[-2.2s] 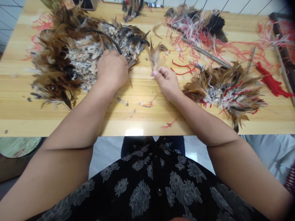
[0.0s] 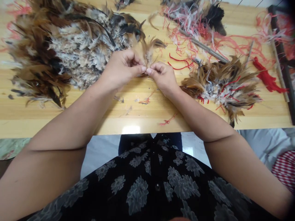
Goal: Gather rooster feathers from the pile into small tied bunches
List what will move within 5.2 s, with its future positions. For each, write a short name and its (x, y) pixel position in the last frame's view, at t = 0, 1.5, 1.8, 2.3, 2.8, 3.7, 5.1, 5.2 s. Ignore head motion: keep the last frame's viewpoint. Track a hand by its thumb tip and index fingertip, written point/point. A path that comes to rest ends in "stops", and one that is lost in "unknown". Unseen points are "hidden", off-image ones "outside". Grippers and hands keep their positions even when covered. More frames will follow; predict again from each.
small bunch of brown rooster feathers: (147, 55) (152, 51) (151, 51) (150, 52) (146, 54) (155, 48) (150, 53) (148, 54)
brown feather with white fluffy base: hidden (142, 51) (142, 50) (135, 52) hidden hidden hidden hidden
right hand: (134, 67)/(149, 74) (140, 62)/(148, 72) (139, 63)/(147, 73) (138, 62)/(147, 73) (133, 67)/(148, 75) (142, 58)/(152, 70) (139, 65)/(149, 73) (139, 67)/(149, 74)

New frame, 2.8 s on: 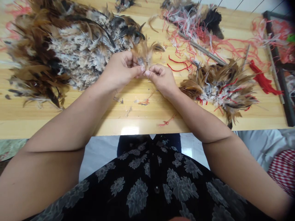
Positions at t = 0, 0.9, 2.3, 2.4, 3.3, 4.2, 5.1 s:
small bunch of brown rooster feathers: (145, 55) (155, 50) (150, 55) (148, 56) (136, 48) (150, 53) (150, 51)
left hand: (152, 70)/(139, 66) (138, 65)/(136, 63) (136, 64)/(136, 64) (145, 70)/(141, 70) (150, 64)/(137, 65) (119, 51)/(116, 51) (126, 72)/(121, 70)
right hand: (132, 68)/(147, 77) (142, 60)/(151, 72) (139, 66)/(149, 74) (138, 68)/(148, 75) (135, 71)/(140, 75) (142, 60)/(151, 73) (141, 60)/(149, 74)

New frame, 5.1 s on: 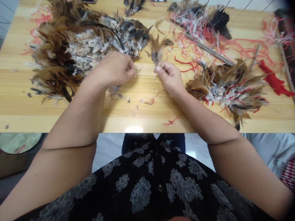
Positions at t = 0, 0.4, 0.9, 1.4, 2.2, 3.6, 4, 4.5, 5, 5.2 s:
small bunch of brown rooster feathers: (156, 52) (156, 52) (154, 52) (158, 51) (155, 54) (153, 57) (150, 54) (151, 54) (156, 53) (156, 52)
left hand: (133, 73)/(129, 71) (131, 67)/(127, 65) (132, 81)/(126, 77) (139, 64)/(137, 64) (154, 69)/(148, 70) (160, 73)/(146, 70) (159, 70)/(145, 68) (154, 71)/(148, 70) (121, 46)/(129, 39) (122, 67)/(122, 69)
right hand: (148, 61)/(155, 74) (147, 63)/(154, 75) (148, 62)/(154, 75) (150, 58)/(155, 73) (144, 64)/(155, 74) (139, 71)/(155, 78) (138, 72)/(153, 78) (140, 70)/(152, 76) (150, 66)/(154, 74) (150, 65)/(153, 74)

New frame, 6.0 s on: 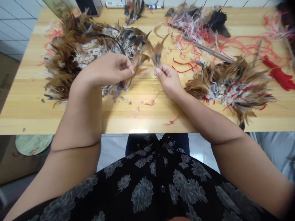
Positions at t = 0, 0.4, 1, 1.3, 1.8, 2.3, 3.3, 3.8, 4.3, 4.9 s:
small bunch of brown rooster feathers: (156, 56) (158, 55) (155, 56) (155, 56) (150, 59) (163, 50) (156, 57) (152, 58) stops
broad brown and grey feather: (138, 62) (130, 43) (141, 51) (140, 51) (141, 52) (134, 57) (143, 58) hidden hidden hidden
left hand: (130, 73)/(131, 75) (132, 60)/(123, 59) (149, 69)/(143, 66) (147, 67)/(141, 66) (146, 69)/(143, 66) (130, 74)/(130, 69) (156, 61)/(146, 63) (151, 70)/(149, 66) (156, 73)/(148, 66) (158, 73)/(150, 70)
right hand: (149, 67)/(153, 76) (151, 65)/(153, 76) (146, 65)/(153, 77) (147, 65)/(152, 76) (142, 71)/(154, 80) (154, 63)/(161, 69) (147, 66)/(157, 75) (143, 68)/(153, 77) (145, 71)/(154, 79) (139, 70)/(153, 79)

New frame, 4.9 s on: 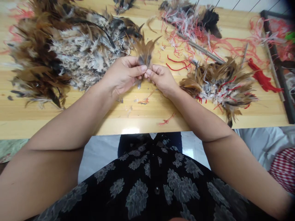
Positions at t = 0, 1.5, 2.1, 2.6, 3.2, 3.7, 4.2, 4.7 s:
small bunch of brown rooster feathers: (145, 54) (139, 51) (139, 52) (146, 55) (149, 52) (151, 49) (147, 53) (148, 53)
small pale brown feather: (135, 83) (135, 83) (135, 83) (135, 83) (138, 77) (140, 57) hidden hidden
left hand: (152, 70)/(143, 66) (146, 65)/(138, 64) (150, 71)/(140, 70) (145, 73)/(137, 69) (132, 79)/(131, 81) (154, 66)/(140, 65) (153, 63)/(139, 67) (151, 65)/(137, 66)
right hand: (130, 66)/(146, 77) (130, 66)/(145, 75) (131, 64)/(143, 74) (137, 64)/(147, 74) (143, 63)/(150, 72) (138, 55)/(150, 70) (133, 57)/(149, 73) (133, 58)/(148, 72)

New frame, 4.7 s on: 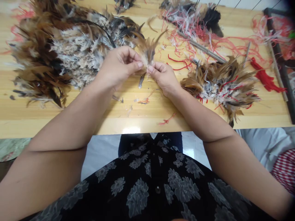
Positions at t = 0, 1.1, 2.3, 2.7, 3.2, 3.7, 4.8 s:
small bunch of brown rooster feathers: (148, 52) (153, 49) (145, 53) (142, 53) (138, 52) (145, 52) (148, 51)
dark grey feather: (142, 80) (138, 58) hidden hidden hidden hidden hidden
left hand: (152, 64)/(137, 66) (137, 66)/(132, 62) (146, 73)/(134, 65) (151, 72)/(144, 69) (152, 72)/(138, 69) (135, 57)/(127, 52) (120, 59)/(119, 57)
right hand: (133, 58)/(148, 72) (143, 59)/(151, 71) (135, 66)/(145, 75) (136, 69)/(142, 77) (130, 70)/(143, 78) (134, 61)/(147, 74) (140, 61)/(148, 74)

